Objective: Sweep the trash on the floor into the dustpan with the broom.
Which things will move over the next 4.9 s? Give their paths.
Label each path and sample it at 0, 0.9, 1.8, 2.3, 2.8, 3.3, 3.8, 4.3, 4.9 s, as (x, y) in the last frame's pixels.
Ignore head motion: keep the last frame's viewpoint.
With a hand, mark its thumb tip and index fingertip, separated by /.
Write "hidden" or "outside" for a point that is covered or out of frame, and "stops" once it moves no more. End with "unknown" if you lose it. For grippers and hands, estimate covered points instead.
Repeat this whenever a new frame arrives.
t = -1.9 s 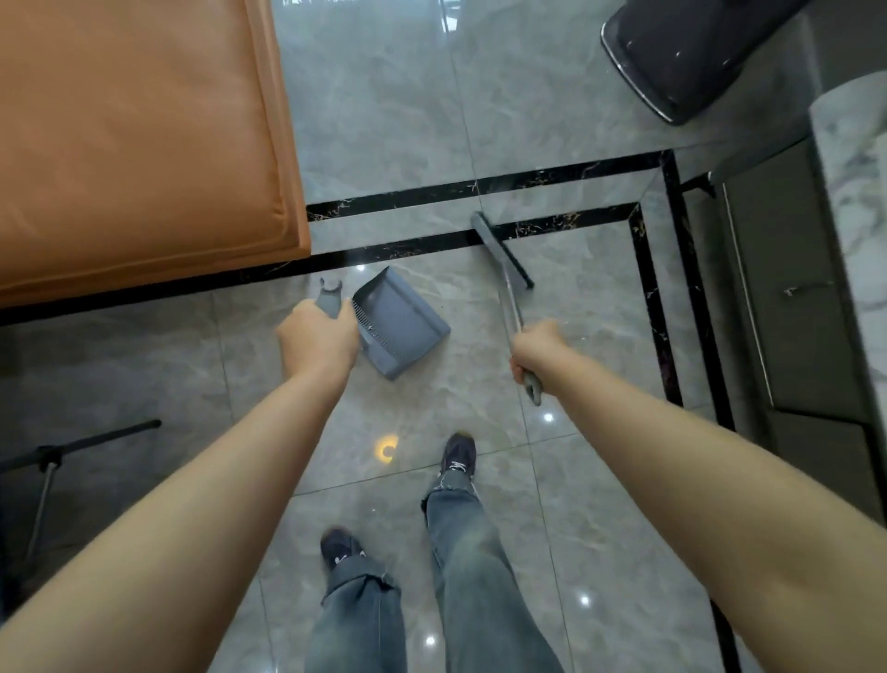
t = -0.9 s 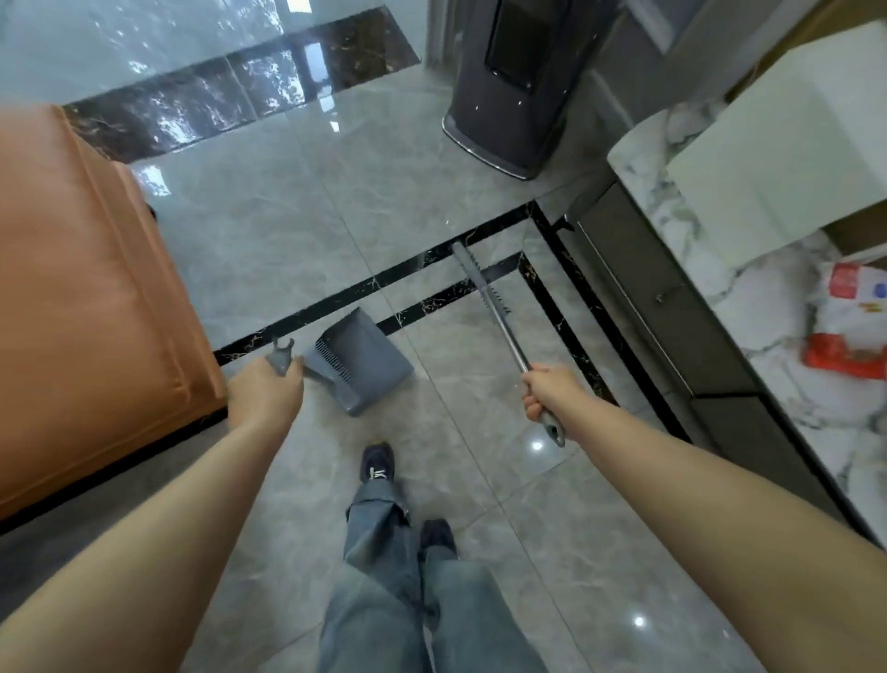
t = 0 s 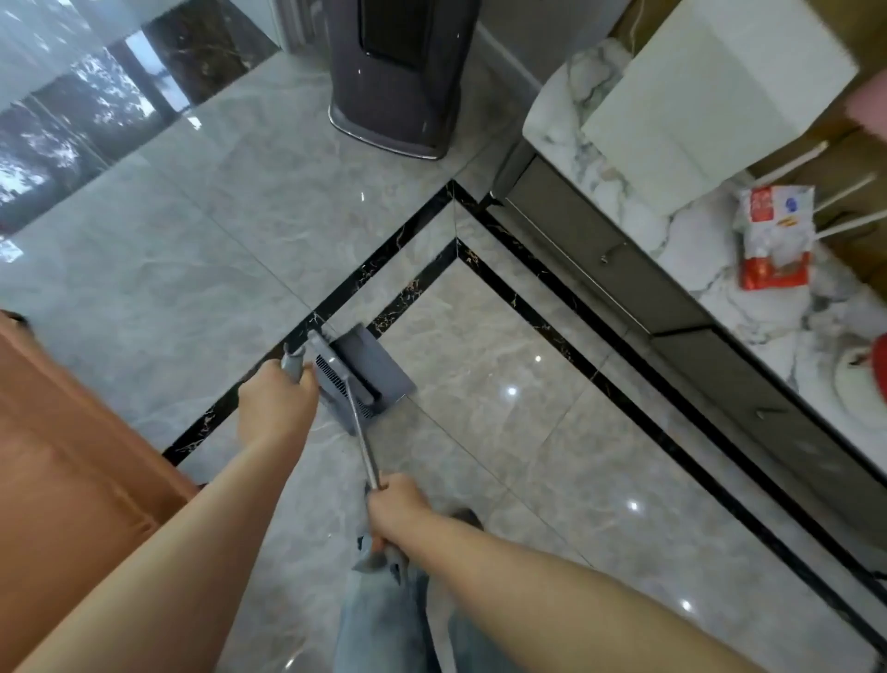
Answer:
gray long-handled dustpan: (363, 377) (491, 290) (527, 259) (399, 258) (344, 270) (334, 264) (282, 281) (164, 333) (113, 349)
gray broom: (356, 416) (647, 303) (532, 295) (510, 203) (474, 165) (351, 308) (369, 220) (346, 222) (161, 387)
left hand: (304, 361)/(290, 383) (442, 258)/(419, 273) (489, 235)/(473, 251) (330, 243)/(324, 264) (253, 276)/(254, 303) (253, 273)/(256, 298) (192, 296)/(197, 323) (55, 346)/(58, 364) (21, 376)/(28, 394)
right hand: (379, 497)/(361, 499) (645, 345)/(642, 348) (553, 358)/(554, 349) (563, 234)/(575, 232) (499, 197)/(497, 192) (409, 356)/(391, 361) (435, 250)/(420, 243) (378, 270)/(368, 268) (225, 435)/(222, 429)

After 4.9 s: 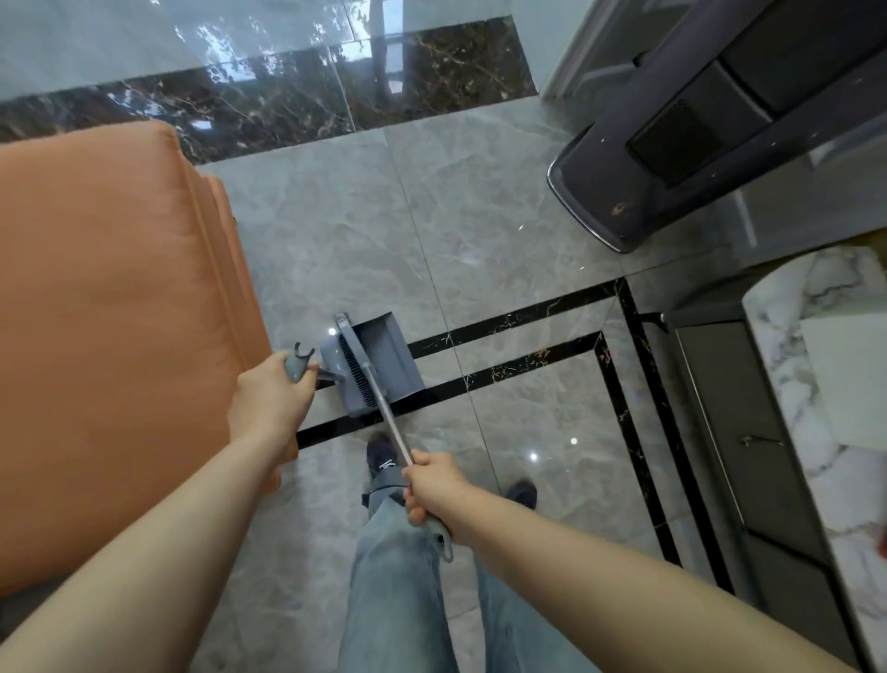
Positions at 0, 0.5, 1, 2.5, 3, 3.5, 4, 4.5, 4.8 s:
gray long-handled dustpan: (377, 364) (295, 357) (293, 339) (478, 170) (486, 157) (404, 202) (306, 240) (349, 298) (390, 308)
gray broom: (380, 400) (445, 345) (468, 277) hidden (483, 221) (486, 199) (524, 280) (383, 333) (371, 341)
left hand: (313, 356)/(308, 370) (215, 355)/(210, 373) (202, 361)/(202, 384) (417, 145)/(399, 178) (454, 155)/(443, 181) (300, 156)/(286, 194) (246, 196)/(209, 212) (281, 247)/(254, 270) (308, 250)/(284, 271)
right hand: (416, 474)/(405, 458) (485, 407)/(472, 388) (478, 319)/(473, 322) unknown

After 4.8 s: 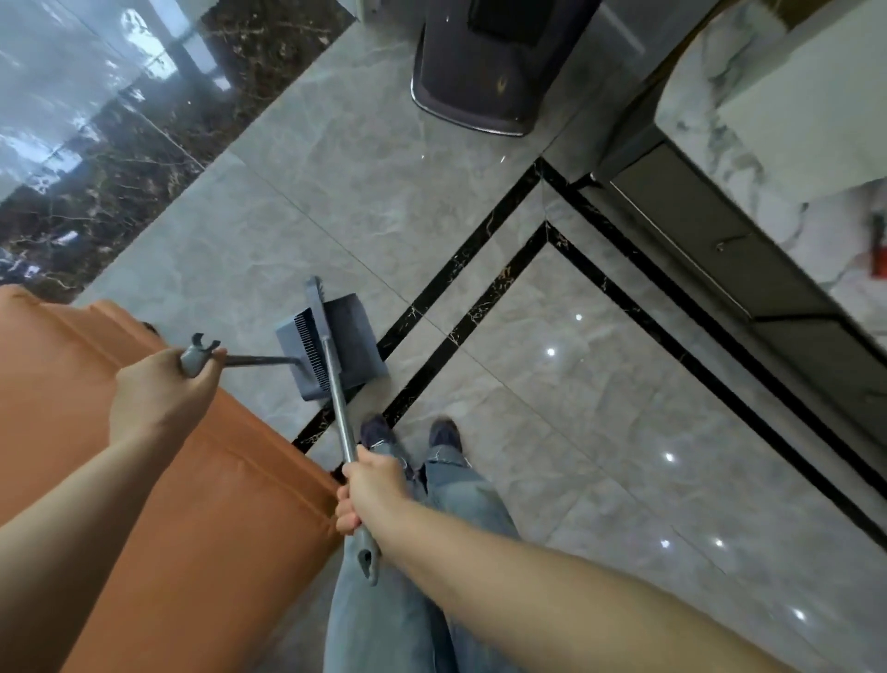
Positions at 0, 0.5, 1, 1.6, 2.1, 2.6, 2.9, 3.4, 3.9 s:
gray long-handled dustpan: (333, 347) (463, 308) (530, 352) (603, 380) (695, 405) (720, 403) (734, 393) (752, 287) (697, 196)
gray broom: (335, 386) (576, 344) (620, 414) (606, 425) (781, 489) (719, 423) (700, 407) (790, 362) (729, 284)
left hand: (219, 347)/(210, 379) (389, 275)/(365, 301) (500, 305)/(474, 320) (573, 323)/(545, 339) (670, 347)/(642, 360) (718, 339)/(681, 347) (738, 339)/(693, 347) (721, 220)/(686, 232) (680, 133)/(645, 141)
right hand: (353, 473)/(343, 448) (567, 412)/(564, 407) (583, 452)/(579, 444) (580, 495)/(577, 473) (747, 521)/(754, 524) (693, 461)/(676, 447) (683, 464)/(666, 444) (776, 415)/(757, 404) (696, 322)/(685, 318)

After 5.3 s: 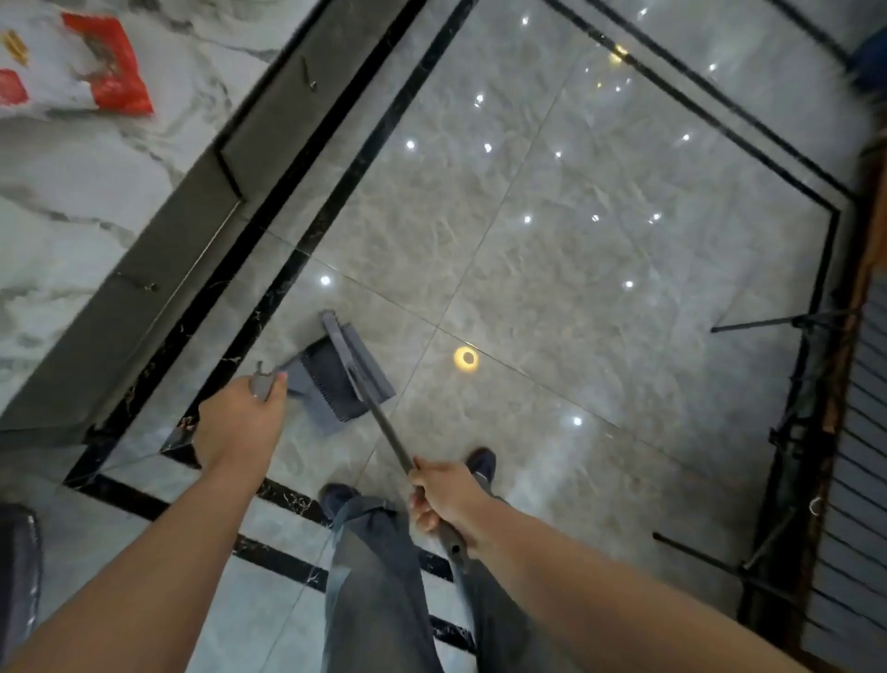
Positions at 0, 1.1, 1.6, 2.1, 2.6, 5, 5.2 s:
gray long-handled dustpan: (334, 379) (631, 344) (651, 357) (634, 355) (592, 311) (570, 82) (568, 74)
gray broom: (377, 411) (744, 422) (639, 387) (670, 406) (700, 350) (592, 109) (568, 121)
left hand: (276, 369)/(267, 406) (610, 318)/(593, 331) (642, 328)/(622, 339) (606, 314)/(589, 331) (551, 289)/(538, 314) (539, 69)/(534, 87) (539, 69)/(535, 84)
right hand: (416, 480)/(407, 476) (736, 464)/(738, 456) (625, 444)/(619, 432) (669, 470)/(667, 449) (695, 390)/(701, 385) (613, 146)/(600, 155) (605, 161)/(590, 165)

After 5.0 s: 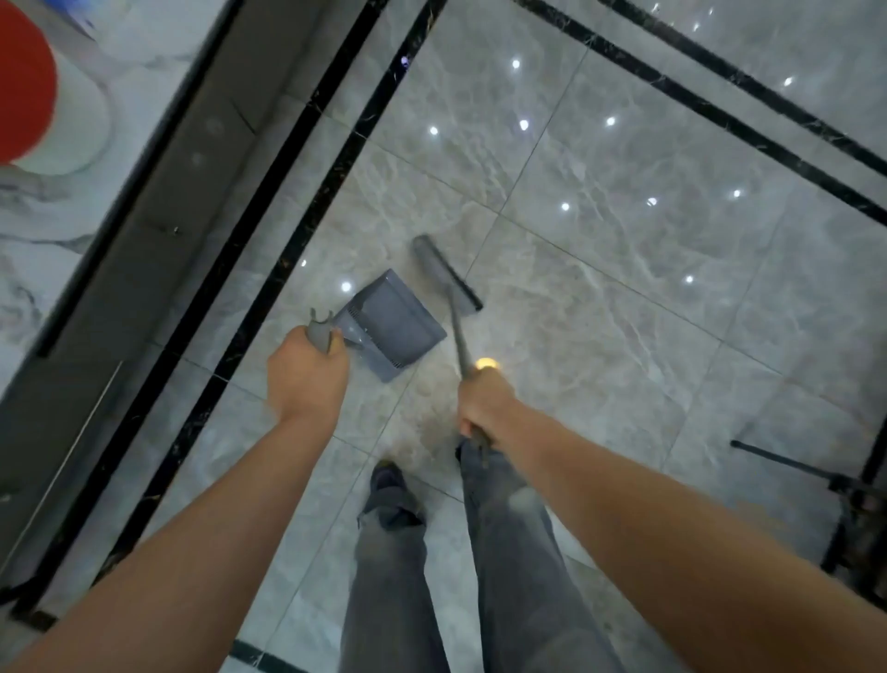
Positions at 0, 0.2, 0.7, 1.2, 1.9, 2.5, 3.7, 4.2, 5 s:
gray long-handled dustpan: (389, 326) (383, 321) (285, 356) (244, 380) (212, 388) (227, 388) (410, 161) (454, 17) outside
gray broom: (456, 322) (393, 376) (456, 293) (293, 404) (327, 267) (257, 417) (582, 170) (683, 51) outside
left hand: (330, 327)/(325, 352) (329, 329)/(323, 352) (205, 366)/(201, 388) (167, 398)/(164, 420) (126, 411)/(127, 433) (123, 409)/(124, 431) (265, 106)/(246, 150) outside outside
right hand: (475, 388)/(467, 387) (436, 446)/(419, 447) (490, 353)/(482, 343) (329, 471)/(323, 460) (367, 323)/(364, 306) (306, 483)/(307, 471) (633, 248)/(616, 226) (708, 118)/(720, 104) outside

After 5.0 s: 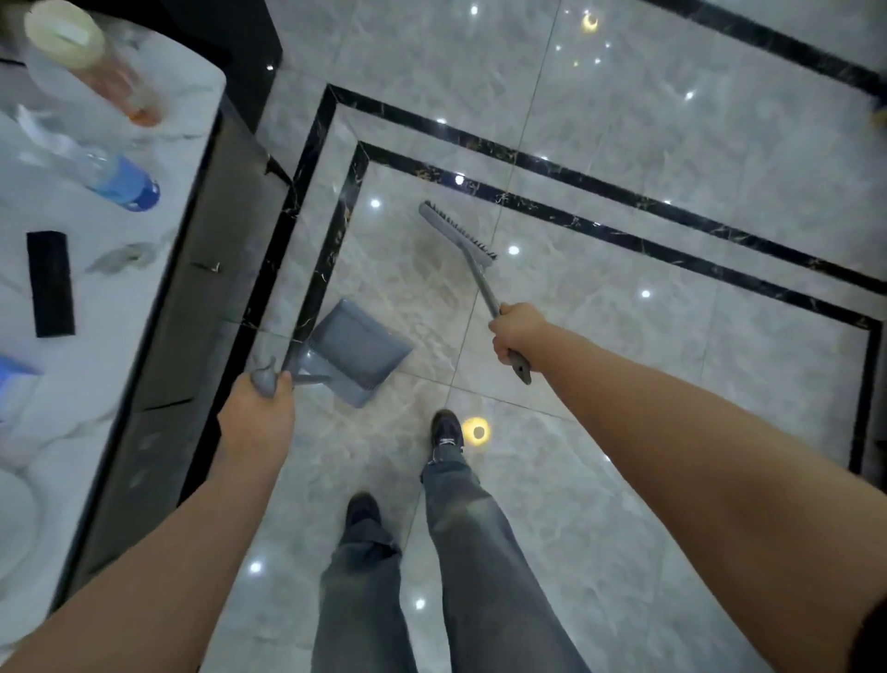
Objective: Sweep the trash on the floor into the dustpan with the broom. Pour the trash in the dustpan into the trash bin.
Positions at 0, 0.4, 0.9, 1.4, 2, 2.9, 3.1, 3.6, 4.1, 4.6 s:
gray long-handled dustpan: (352, 352) (371, 317) (352, 309) (277, 287) (232, 248) outside outside outside outside outside
gray broom: (478, 278) (419, 334) (421, 293) (354, 240) (307, 232) outside outside outside outside outside
left hand: (282, 372)/(269, 387) (293, 355)/(278, 375) (256, 339)/(240, 361) (188, 316)/(181, 337) (164, 250)/(164, 276) outside outside outside outside outside
right hand: (499, 334)/(494, 329) (440, 409)/(431, 409) (470, 358)/(446, 349) (384, 299)/(378, 305) (349, 310)/(332, 314) outside outside outside outside outside

